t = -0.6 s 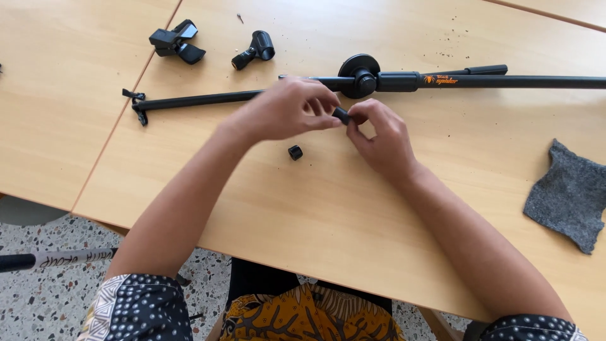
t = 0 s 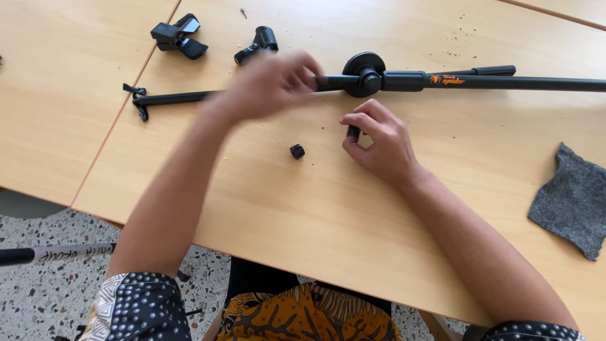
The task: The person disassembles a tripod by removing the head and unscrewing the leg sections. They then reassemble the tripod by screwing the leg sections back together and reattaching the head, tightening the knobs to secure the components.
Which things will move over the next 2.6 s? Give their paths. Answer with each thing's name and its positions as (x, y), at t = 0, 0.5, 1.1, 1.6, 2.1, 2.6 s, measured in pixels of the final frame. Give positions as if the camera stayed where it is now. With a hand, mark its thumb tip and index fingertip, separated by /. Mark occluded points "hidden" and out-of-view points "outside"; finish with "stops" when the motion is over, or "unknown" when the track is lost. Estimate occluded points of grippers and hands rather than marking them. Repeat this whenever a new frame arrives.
black tripod pole with boom arm: (382, 81) (380, 81) (420, 74) stops
small black cylindrical sleeve: (353, 132) (390, 122) (385, 117) (365, 111) (342, 111) (308, 91)
left hand: (314, 99)/(319, 83) (244, 102)/(249, 92) (286, 88)/(290, 76) (184, 95)/(203, 95) (336, 124)/(338, 107) (310, 104)/(314, 99)
right hand: (355, 129)/(343, 122) (383, 127)/(383, 128) (383, 123)/(379, 116) (353, 114)/(356, 107) (344, 118)/(349, 109) (347, 119)/(359, 96)

